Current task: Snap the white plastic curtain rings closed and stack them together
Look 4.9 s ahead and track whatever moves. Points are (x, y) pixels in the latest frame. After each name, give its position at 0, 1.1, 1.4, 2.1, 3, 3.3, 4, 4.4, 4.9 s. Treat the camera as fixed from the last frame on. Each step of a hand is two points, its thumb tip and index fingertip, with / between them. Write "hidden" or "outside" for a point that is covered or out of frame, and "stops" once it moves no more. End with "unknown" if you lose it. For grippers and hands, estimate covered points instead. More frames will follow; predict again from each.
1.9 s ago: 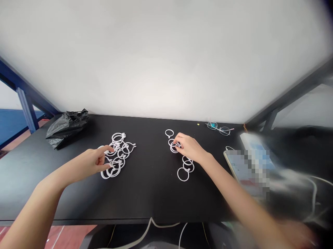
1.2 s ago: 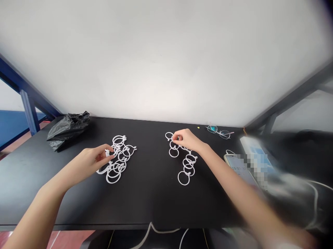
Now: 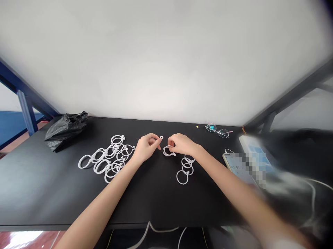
stack of white curtain rings: (168, 149) (156, 145) (158, 146) (161, 147) (170, 147) (167, 152) (165, 155) stops
left hand: (161, 137)/(158, 142) (158, 135)/(163, 133) (157, 132)/(164, 134) (159, 134)/(170, 138) (168, 151)/(165, 139) (165, 157)/(167, 161) (164, 157)/(166, 157) (163, 156)/(165, 159) (166, 151)/(168, 157)
right hand: (172, 149)/(171, 149) (184, 138)/(183, 135) (185, 143)/(185, 144) (175, 141)/(171, 139) (166, 155)/(172, 151) (161, 166)/(162, 158) (166, 152)/(160, 159) (165, 152)/(161, 162) (168, 160)/(164, 173)

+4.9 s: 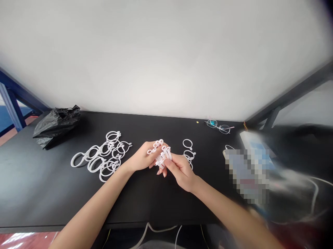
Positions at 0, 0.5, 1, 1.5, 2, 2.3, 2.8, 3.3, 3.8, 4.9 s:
stack of white curtain rings: (162, 154) (135, 155) (127, 174) stops
stack of white curtain rings: (188, 155) (188, 155) (188, 155) (187, 160) (186, 158) (187, 156) (187, 155) (171, 158) (163, 153) (156, 143)
left hand: (164, 149)/(167, 154) (135, 155)/(127, 158) (135, 150)/(134, 145) (178, 179)/(176, 179) (181, 164)/(180, 168) (182, 157)/(181, 160) (177, 156)/(181, 152) (162, 140)/(155, 135) (154, 136)/(155, 133) (155, 139)/(154, 136)
right hand: (166, 159)/(162, 172) (180, 132)/(178, 134) (187, 158)/(185, 148) (187, 147)/(187, 149) (195, 161)/(191, 162) (196, 156)/(195, 158) (194, 152)/(195, 154) (184, 163)/(180, 166) (173, 157)/(174, 161) (165, 146)/(167, 147)

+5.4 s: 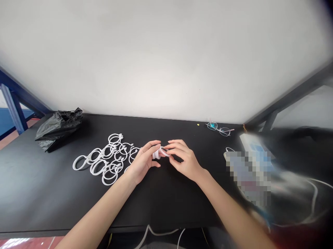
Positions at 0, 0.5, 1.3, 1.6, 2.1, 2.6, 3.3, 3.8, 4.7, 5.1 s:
stack of white curtain rings: (133, 177) (133, 177) (133, 177) (133, 177) (133, 177) (133, 177) (133, 177) (131, 177) (180, 167) (181, 174)
stack of white curtain rings: (159, 152) (159, 148) (164, 159) (162, 158) (162, 162) (161, 161) (160, 152) (145, 150) hidden hidden
pile of white curtain rings: (107, 158) (107, 158) (107, 158) (107, 158) (107, 158) (107, 158) (107, 158) (118, 159) (164, 151) (163, 153)
left hand: (160, 144)/(161, 143) (165, 152)/(169, 162) (160, 158)/(166, 151) (162, 158)/(167, 158) (163, 161)/(166, 160) (162, 161)/(169, 158) (126, 156)/(126, 144) (118, 168)/(121, 139) (166, 151)/(163, 142) (162, 172)/(164, 143)
right hand: (171, 153)/(165, 156) (164, 154)/(162, 158) (160, 169)/(166, 162) (159, 173)/(158, 165) (167, 155)/(157, 166) (162, 161)/(163, 176) (161, 156)/(164, 164) (128, 186)/(141, 148) (172, 154)/(170, 143) (163, 168)/(163, 143)

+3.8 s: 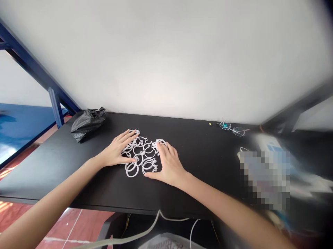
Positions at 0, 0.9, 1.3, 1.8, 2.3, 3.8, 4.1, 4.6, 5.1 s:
stack of white curtain rings: (149, 167) (193, 162) (195, 169) (194, 171) (194, 171) hidden hidden hidden hidden
pile of white curtain rings: (136, 151) (179, 146) (178, 148) (177, 145) (176, 147) (184, 146) stops
white plastic curtain ring: hidden hidden hidden hidden hidden (172, 160) (171, 162) (178, 154) (180, 152)
left hand: (135, 160)/(138, 134) (180, 147)/(176, 138) (175, 166)/(178, 139) (172, 155)/(171, 138) (170, 160)/(169, 135) (175, 157)/(173, 166) (172, 159)/(179, 165) (180, 167)/(184, 148) (175, 163)/(180, 148)
right hand: (145, 176)/(156, 143) (185, 150)/(183, 140) (176, 163)/(176, 140) (189, 140)/(187, 141) (174, 135)/(174, 134) (177, 168)/(174, 154) (176, 174)/(174, 163) (183, 160)/(182, 157) (187, 157)/(185, 156)

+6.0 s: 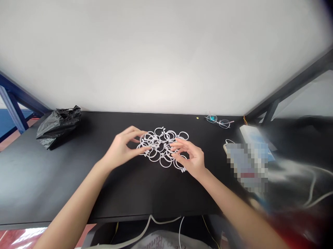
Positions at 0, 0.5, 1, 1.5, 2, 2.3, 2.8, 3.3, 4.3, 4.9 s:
white plastic curtain ring: (147, 140) (123, 135) stops
white plastic curtain ring: hidden hidden (145, 147) (150, 139) (164, 149) (163, 147) (161, 150) (159, 150) (157, 150) (124, 135)
left hand: (149, 148)/(149, 136) (128, 138)/(123, 134) (149, 150)/(148, 151) (150, 145)/(149, 148) (159, 149)/(159, 156) (159, 145)/(158, 153) (164, 159)/(165, 144) (162, 159)/(163, 144) (160, 157)/(160, 143) (128, 138)/(125, 131)
right hand: (172, 155)/(173, 141) (172, 153)/(170, 151) (173, 154)/(173, 149) (173, 154)/(172, 149) (168, 155)/(167, 148) (171, 153)/(169, 150) (171, 154)/(168, 153) (172, 154)/(168, 153) (172, 155)/(168, 148) (171, 157)/(169, 148)

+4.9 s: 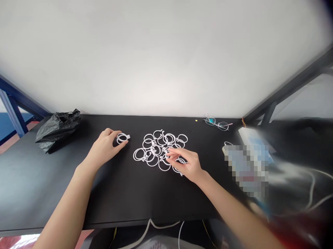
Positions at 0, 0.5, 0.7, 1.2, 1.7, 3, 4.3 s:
white plastic curtain ring: (140, 154) (140, 154) (140, 154) (140, 154) (145, 150) (159, 152) (148, 144)
left hand: (127, 141)/(123, 134) (132, 143)/(128, 132) (143, 163)/(144, 147) (144, 161)/(144, 150) (151, 156)/(152, 144) (158, 159)/(158, 147) (150, 149)/(148, 139)
right hand: (169, 160)/(167, 151) (170, 160)/(167, 152) (169, 159)/(168, 152) (169, 159)/(168, 152) (168, 162)/(166, 152) (170, 155)/(167, 156) (175, 153)/(174, 144)

